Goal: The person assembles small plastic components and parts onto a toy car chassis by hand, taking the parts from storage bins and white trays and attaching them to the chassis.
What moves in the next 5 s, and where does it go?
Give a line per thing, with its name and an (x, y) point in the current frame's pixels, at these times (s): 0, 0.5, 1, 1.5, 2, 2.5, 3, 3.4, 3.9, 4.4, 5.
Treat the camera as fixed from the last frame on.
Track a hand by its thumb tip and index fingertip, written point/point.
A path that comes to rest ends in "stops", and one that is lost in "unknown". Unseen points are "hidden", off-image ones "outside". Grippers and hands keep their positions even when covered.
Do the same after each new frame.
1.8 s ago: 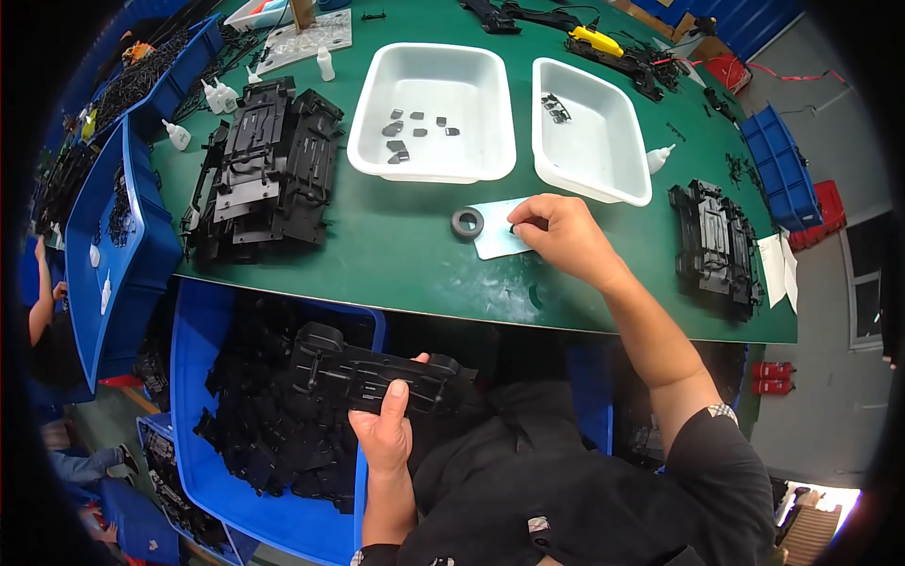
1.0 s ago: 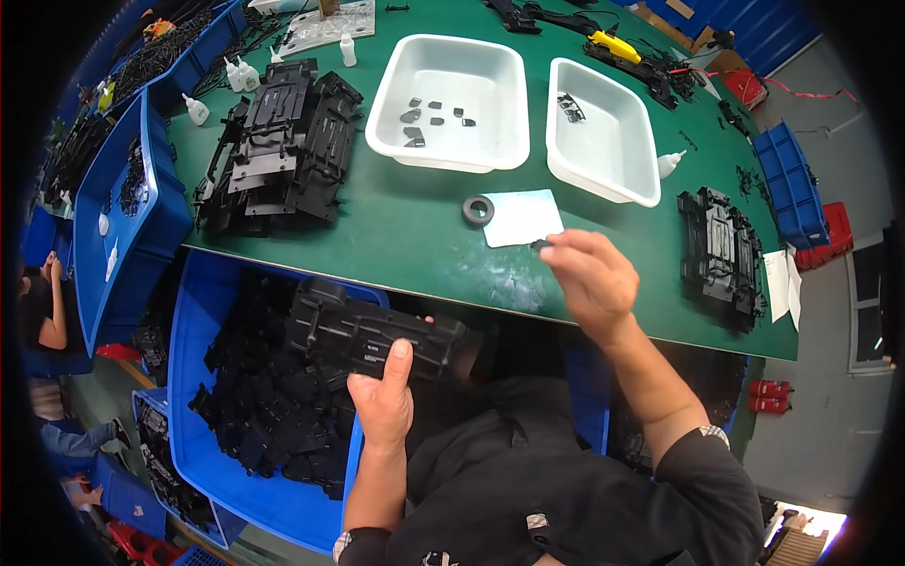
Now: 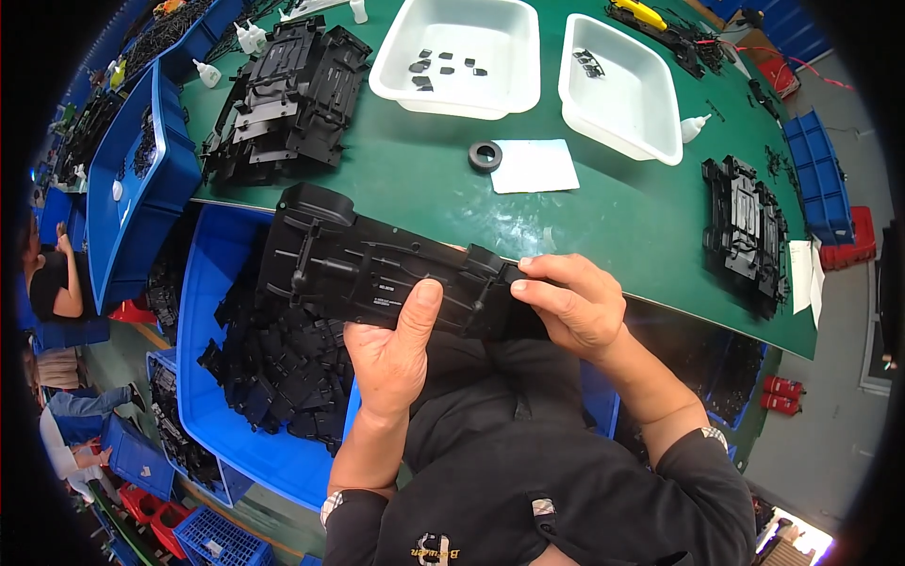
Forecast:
black toy car chassis: (389, 276) (395, 276) (385, 274) (361, 296) (375, 285) (381, 293) (371, 309) (366, 309) (369, 296) (368, 281) (385, 249)
small black plastic part: (470, 62) (470, 62) (470, 62) (470, 62) (497, 89) (529, 122) (562, 163) (541, 170) (533, 166) (534, 187) (510, 304)
left hand: (433, 284)/(433, 254) (443, 293)/(430, 254) (416, 282)/(408, 260) (387, 302)/(386, 289) (393, 290)/(400, 269) (406, 303)/(400, 278) (390, 320)/(385, 305) (384, 316)/(384, 302) (390, 307)/(388, 290) (391, 288)/(386, 271) (424, 250)/(411, 217)
right hand: (525, 290)/(521, 283) (527, 290)/(519, 279) (531, 262)/(526, 246) (482, 57)/(479, 51) (510, 45)/(504, 44) (572, 29)/(559, 19) (569, 166)/(560, 155) (548, 168)/(543, 160) (541, 164)/(531, 156) (549, 196)/(540, 185) (521, 316)/(510, 316)

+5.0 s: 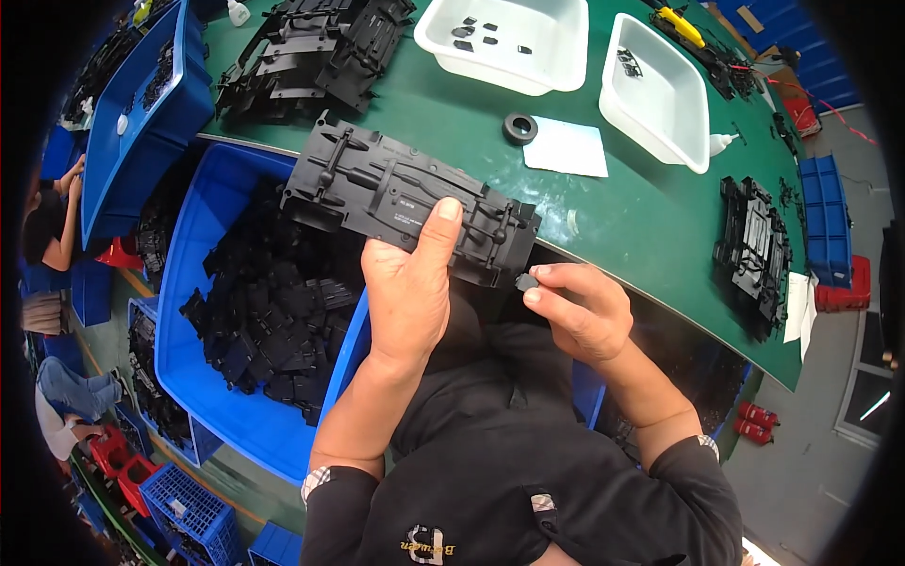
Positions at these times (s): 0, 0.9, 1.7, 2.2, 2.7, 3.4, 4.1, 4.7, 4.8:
black toy car chassis: (410, 201) hidden (408, 264) (385, 263) (391, 250) (411, 275) (432, 268) (428, 256) (429, 255)
small black plastic part: hidden hidden hidden hidden (616, 111) (602, 122) (582, 137) (557, 145) (555, 145)
right hand: (538, 294)/(530, 291) (525, 293)/(520, 286) (648, 70)/(648, 69) (630, 51)/(631, 48) (630, 123)/(627, 115) (668, 108)/(662, 102) (593, 141)/(586, 132) (566, 148)/(563, 139) (566, 147)/(562, 140)

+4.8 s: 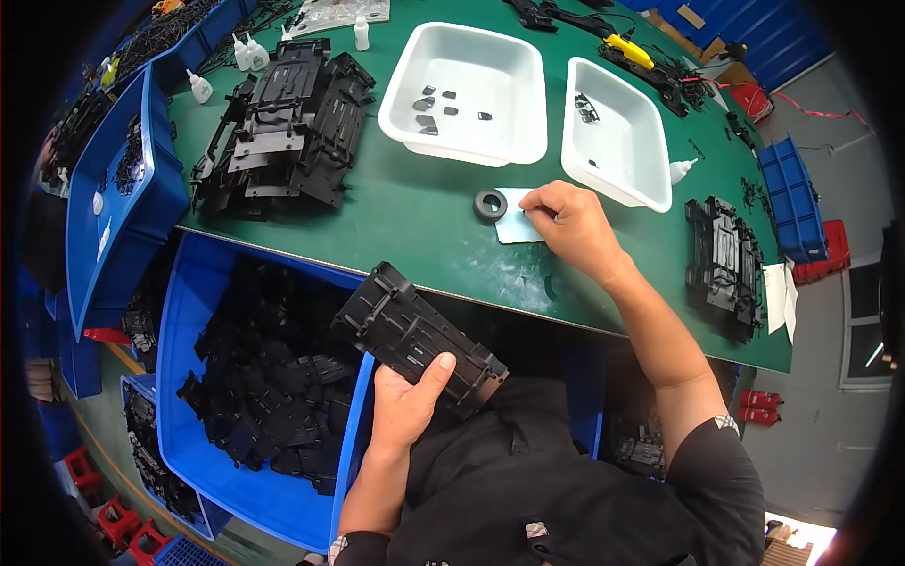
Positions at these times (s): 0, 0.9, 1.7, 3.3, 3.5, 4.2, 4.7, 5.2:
black toy car chassis: (420, 340) (476, 341) (479, 342) (463, 337) (454, 354) (464, 375) (458, 376) (438, 352)
small black plastic part: (523, 211) (527, 320) (518, 319) hidden hidden hidden hidden hidden
small black plastic part: hidden hidden hidden hidden hidden (641, 183) (586, 205) (528, 211)
left hand: (449, 358)/(450, 341) (509, 363)/(507, 347) (516, 366)/(514, 348) (490, 359)/(488, 333) (460, 351)/(467, 330) (471, 377)/(464, 349) (471, 378)/(466, 355) (464, 368)/(466, 359)
right hand: (534, 211)/(529, 204) (534, 330)/(536, 330) (534, 333)/(531, 330) (618, 154)/(621, 141) (603, 171)/(605, 165) (645, 188)/(638, 171) (594, 210)/(589, 202) (538, 211)/(534, 203)

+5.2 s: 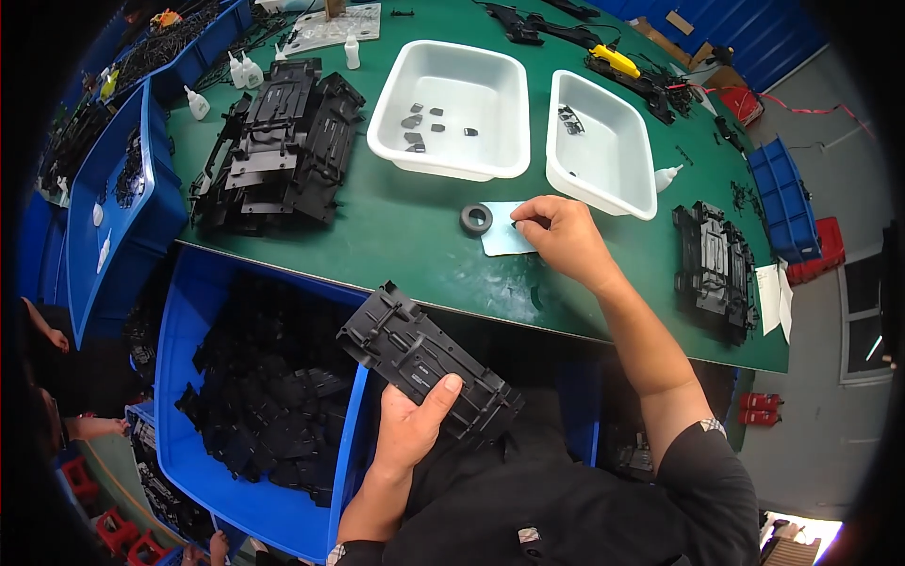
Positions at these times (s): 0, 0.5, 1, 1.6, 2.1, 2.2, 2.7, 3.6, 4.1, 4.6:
black toy car chassis: (428, 362) (432, 356) (457, 343) (454, 336) (458, 336) (460, 336) (458, 335) (440, 329) (540, 331) (782, 333)
small black plastic part: (515, 224) (511, 270) (503, 341) (460, 385) (459, 384) (460, 385) hidden hidden hidden hidden
left hand: (453, 377)/(456, 368) (462, 370)/(466, 365) (497, 369)/(497, 359) (484, 388)/(488, 381) (485, 385)/(487, 382) (484, 383)/(487, 377) (478, 385)/(483, 375) (481, 366)/(478, 347) (562, 419)/(552, 329) (413, 363)/(403, 321)
right hand: (524, 224)/(521, 216) (530, 229)/(524, 221) (521, 354)/(510, 351) (476, 388)/(471, 391) (478, 386)/(471, 389) (478, 386)/(471, 389) (479, 386)/(466, 387) (474, 369)/(488, 295) (543, 385)/(571, 299) (770, 332)/(781, 333)

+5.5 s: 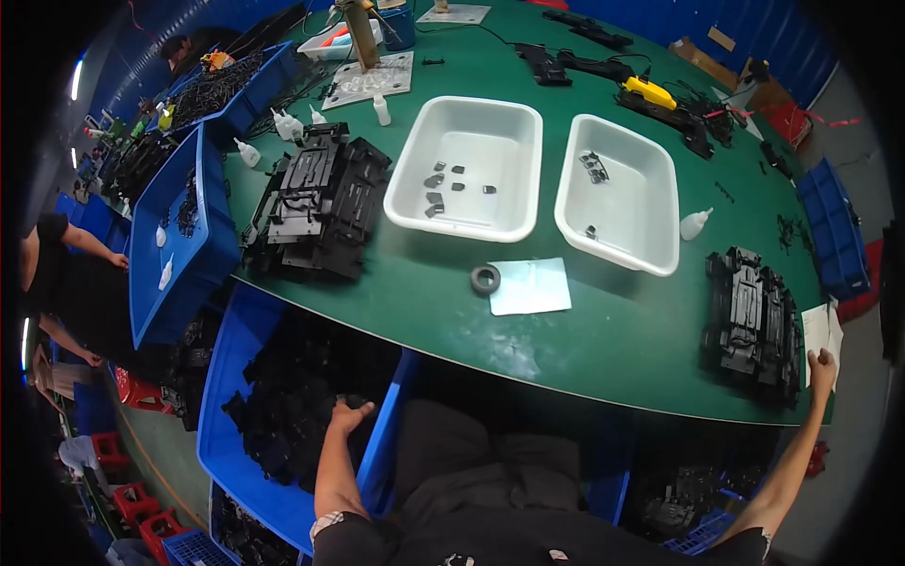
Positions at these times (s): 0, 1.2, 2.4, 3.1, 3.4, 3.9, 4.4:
black toy car chassis: hidden hidden (364, 413) (417, 391) (422, 386) (407, 380) (386, 380)
small black plastic part: (457, 187) hidden (506, 274) (521, 286) (517, 283) (509, 300) (499, 404)
left hand: (363, 409)/(337, 403) (380, 436)/(371, 426) (388, 445)/(378, 405) (447, 419)/(442, 404) (450, 414)/(447, 402) (431, 396)/(432, 379) (403, 391)/(405, 362)
right hand: (806, 345)/(815, 341) (480, 176)/(475, 175) (526, 267)/(516, 251) (535, 286)/(532, 276) (531, 283)/(528, 274) (535, 301)/(526, 297) (516, 407)/(507, 413)

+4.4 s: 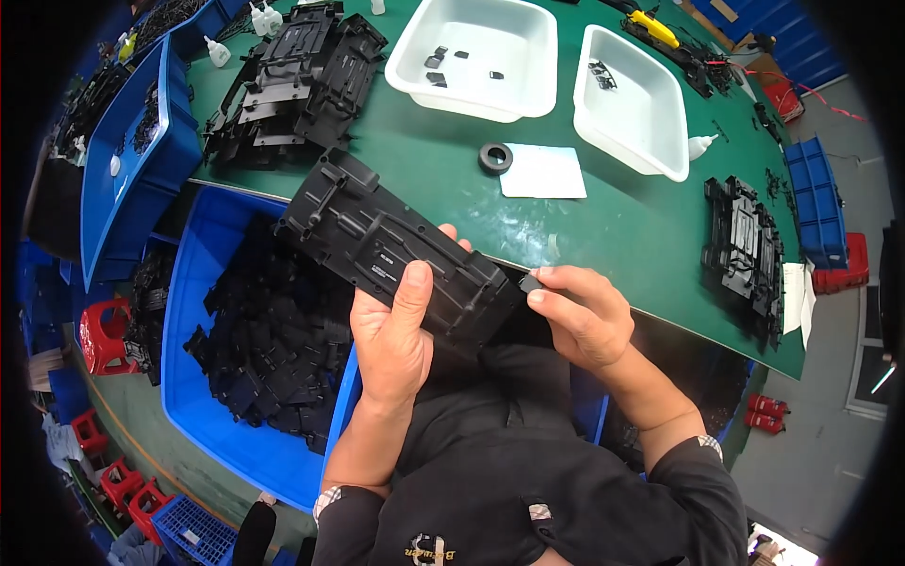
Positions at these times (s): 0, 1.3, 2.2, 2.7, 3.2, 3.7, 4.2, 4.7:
black toy car chassis: (399, 252) (385, 253) (365, 255) (392, 261) (387, 258) (382, 256) (382, 232) (391, 235)
small black plastic part: (529, 283) (506, 281) hidden hidden hidden hidden hidden hidden
small black plastic part: (496, 75) (496, 75) (538, 125) (567, 167) (533, 171) (537, 166) (532, 274) (497, 311)
left hand: (420, 264)/(421, 232) (428, 278)/(429, 236) (389, 268)/(391, 240) (413, 278)/(406, 242) unknown
right hand: (539, 294)/(538, 295) (523, 294)/(515, 288) (506, 70)/(503, 72) (576, 164)/(572, 162) (553, 171)/(542, 162) (546, 163)/(543, 157) (541, 284)/(538, 280) (509, 323)/(503, 321)

